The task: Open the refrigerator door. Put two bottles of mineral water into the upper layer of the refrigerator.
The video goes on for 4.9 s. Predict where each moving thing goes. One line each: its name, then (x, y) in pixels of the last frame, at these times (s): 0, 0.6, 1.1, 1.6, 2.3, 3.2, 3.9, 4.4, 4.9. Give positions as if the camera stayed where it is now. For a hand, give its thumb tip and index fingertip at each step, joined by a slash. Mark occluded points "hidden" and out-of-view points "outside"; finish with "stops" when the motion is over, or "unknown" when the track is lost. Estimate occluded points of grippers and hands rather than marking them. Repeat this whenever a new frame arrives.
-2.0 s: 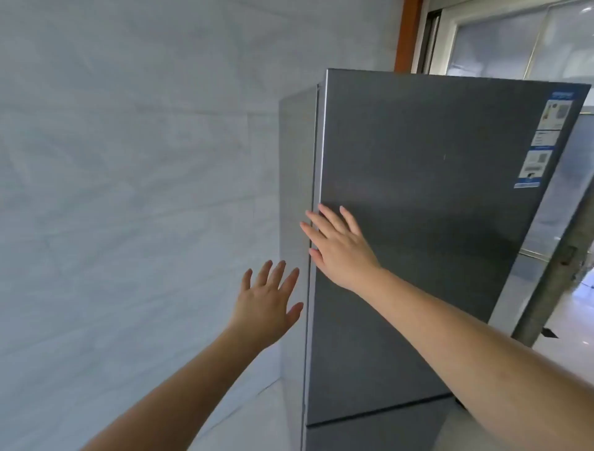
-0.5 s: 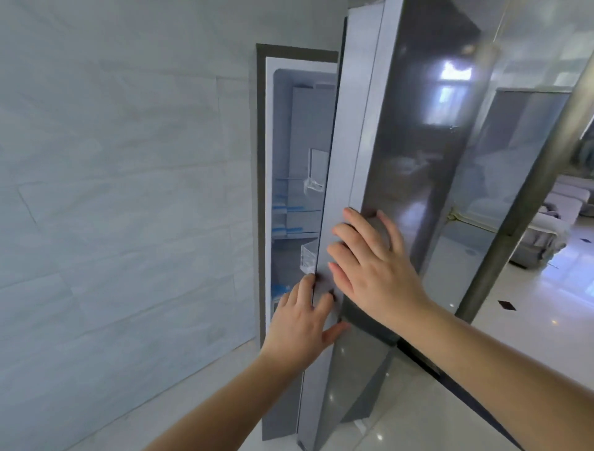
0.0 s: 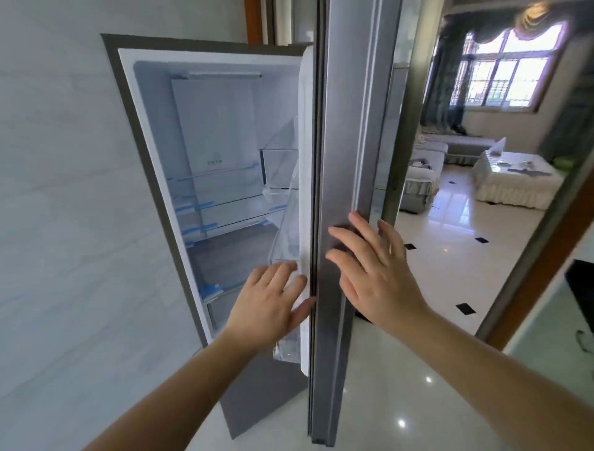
gray upper refrigerator door: (334, 214) (364, 217) (403, 206) (429, 195) (435, 193) (400, 178) (400, 178) hidden hidden
left hand: (311, 296)/(298, 283) (342, 299)/(350, 262) (400, 282)/(414, 246) (404, 267)/(402, 239) (395, 259)/(386, 233) (410, 264)/(412, 239) unknown
right hand: (344, 261)/(335, 249) (362, 326)/(370, 288) (422, 293)/(426, 253) (473, 268)/(483, 234) (475, 260)/(492, 228) (443, 275)/(465, 264) unknown

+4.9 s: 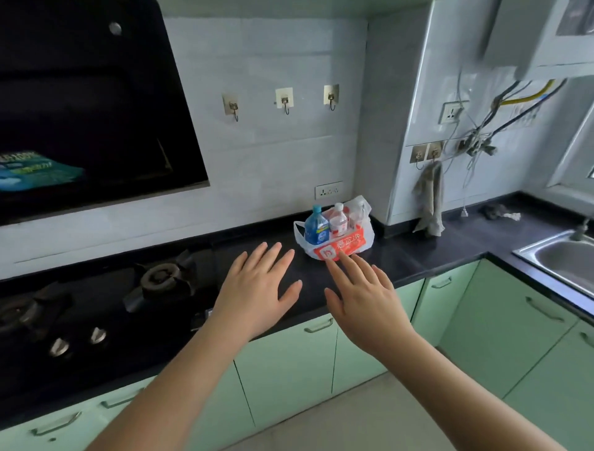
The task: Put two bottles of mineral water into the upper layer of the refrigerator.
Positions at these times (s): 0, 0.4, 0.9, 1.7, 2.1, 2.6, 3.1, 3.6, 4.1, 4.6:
clear water bottle with white cap: (339, 223) (339, 223) (339, 223) (339, 223) (339, 223) (339, 223) (339, 225) (341, 225) (340, 203) (335, 198)
clear water bottle with white cap: (357, 217) (357, 217) (357, 217) (357, 217) (357, 217) (357, 217) (358, 216) (362, 214) (370, 191) (360, 198)
left hand: (300, 280)/(292, 245) (297, 247)/(293, 221) (342, 228)/(335, 210) (346, 218)/(336, 206) (344, 224)/(335, 216) (346, 231)/(335, 224) (351, 226)/(332, 226) (352, 224)/(331, 224) (352, 205)/(336, 202) (346, 193)/(326, 196)
right hand: (327, 289)/(332, 265) (326, 252)/(334, 229) (367, 231)/(372, 218) (361, 214)/(361, 204) (355, 213)/(358, 210) (364, 222)/(366, 218) (351, 216)/(360, 213) (356, 215)/(362, 211) (368, 190)/(368, 187) (361, 187)/(354, 191)

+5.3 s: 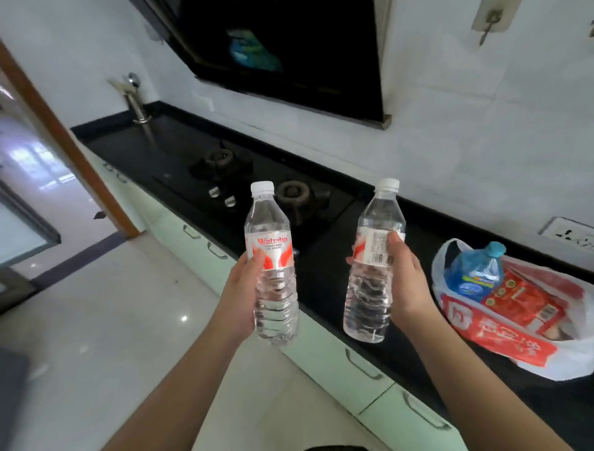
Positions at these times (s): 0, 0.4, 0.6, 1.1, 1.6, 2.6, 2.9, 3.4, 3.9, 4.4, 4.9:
clear water bottle with white cap: (271, 264) (97, 285) (13, 304) outside outside outside outside outside outside outside outside
clear water bottle with white cap: (375, 262) (223, 256) (154, 254) (60, 234) outside outside outside outside outside outside outside
left hand: (264, 247)/(280, 255) (81, 267)/(123, 276) outside/(42, 289) outside outside outside outside outside outside outside outside
right hand: (388, 235)/(368, 238) (226, 229)/(215, 236) (157, 228)/(135, 244) (47, 212)/(41, 226) outside outside outside outside outside outside outside

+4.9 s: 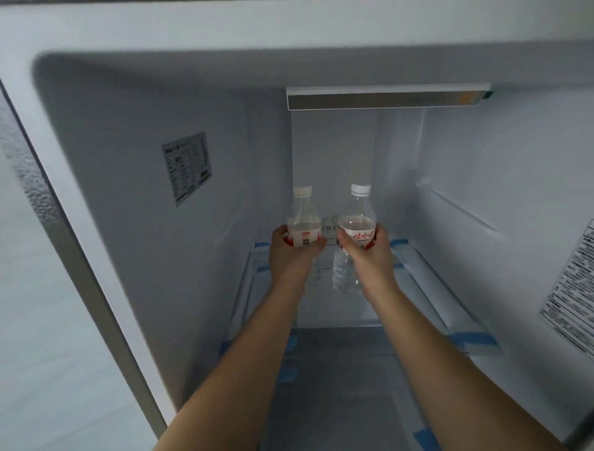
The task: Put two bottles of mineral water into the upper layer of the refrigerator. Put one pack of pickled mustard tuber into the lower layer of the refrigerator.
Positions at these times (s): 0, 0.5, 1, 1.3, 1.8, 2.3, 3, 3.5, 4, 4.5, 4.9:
left hand: (323, 238)/(298, 226) (325, 234)/(302, 218) (324, 242)/(295, 231) (313, 282)/(291, 259) (301, 338)/(286, 299) outside/(299, 413) unknown
right hand: (339, 232)/(357, 223) (338, 226)/(359, 214) (336, 238)/(359, 219) (355, 253)/(370, 242) (342, 324)/(361, 298) outside/(381, 439) unknown

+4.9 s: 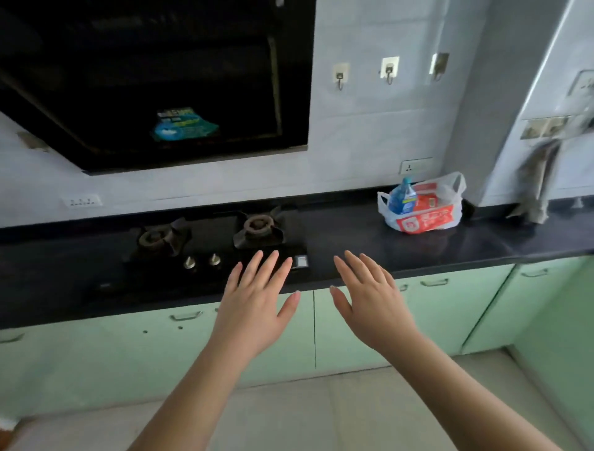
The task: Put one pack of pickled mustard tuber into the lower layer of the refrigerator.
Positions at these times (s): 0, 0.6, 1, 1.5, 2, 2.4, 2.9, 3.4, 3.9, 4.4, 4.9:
left hand: (297, 291)/(287, 257) (374, 235)/(367, 221) (393, 208)/(393, 193) (431, 196)/(424, 185) (425, 194)/(415, 188) (422, 188)/(413, 184) (439, 187)/(435, 178) (435, 199)/(429, 186) (429, 198)/(426, 188) (432, 194)/(427, 198) (431, 196)/(427, 201)
right hand: (332, 286)/(338, 258) (398, 240)/(408, 222) (415, 214)/(426, 196) (458, 194)/(462, 186) (450, 193)/(451, 188) (438, 184)/(440, 176) (445, 191)/(438, 177) (447, 198)/(438, 192) (445, 212)/(437, 210) (448, 207)/(441, 204) (433, 213)/(429, 205)

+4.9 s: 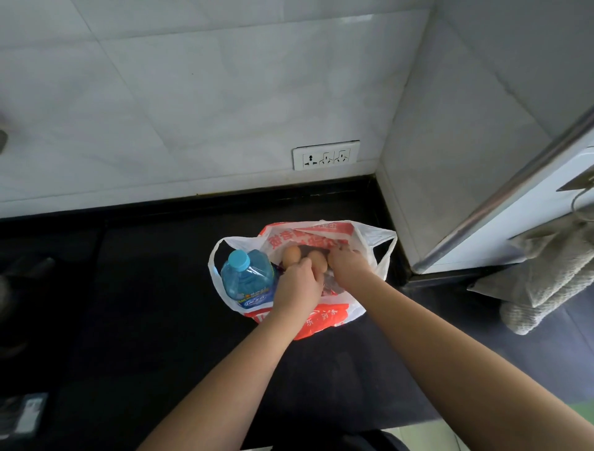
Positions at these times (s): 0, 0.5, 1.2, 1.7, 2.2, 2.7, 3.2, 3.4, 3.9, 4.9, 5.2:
red pickled mustard tuber packet: (311, 284) (324, 291) (302, 281) (269, 316) (165, 402) outside outside outside hidden hidden hidden
pale brown egg: hidden hidden (361, 249) (343, 304) (259, 400) outside outside outside hidden hidden hidden
left hand: (319, 262)/(311, 269) (321, 264)/(316, 263) (307, 286)/(286, 219) (244, 342)/(200, 264) (108, 450)/(100, 396) outside outside unknown
right hand: (328, 279)/(333, 248) (335, 261)/(335, 242) (351, 248)/(357, 230) (333, 300)/(340, 275) (253, 399)/(256, 365) outside/(265, 418) outside outside unknown

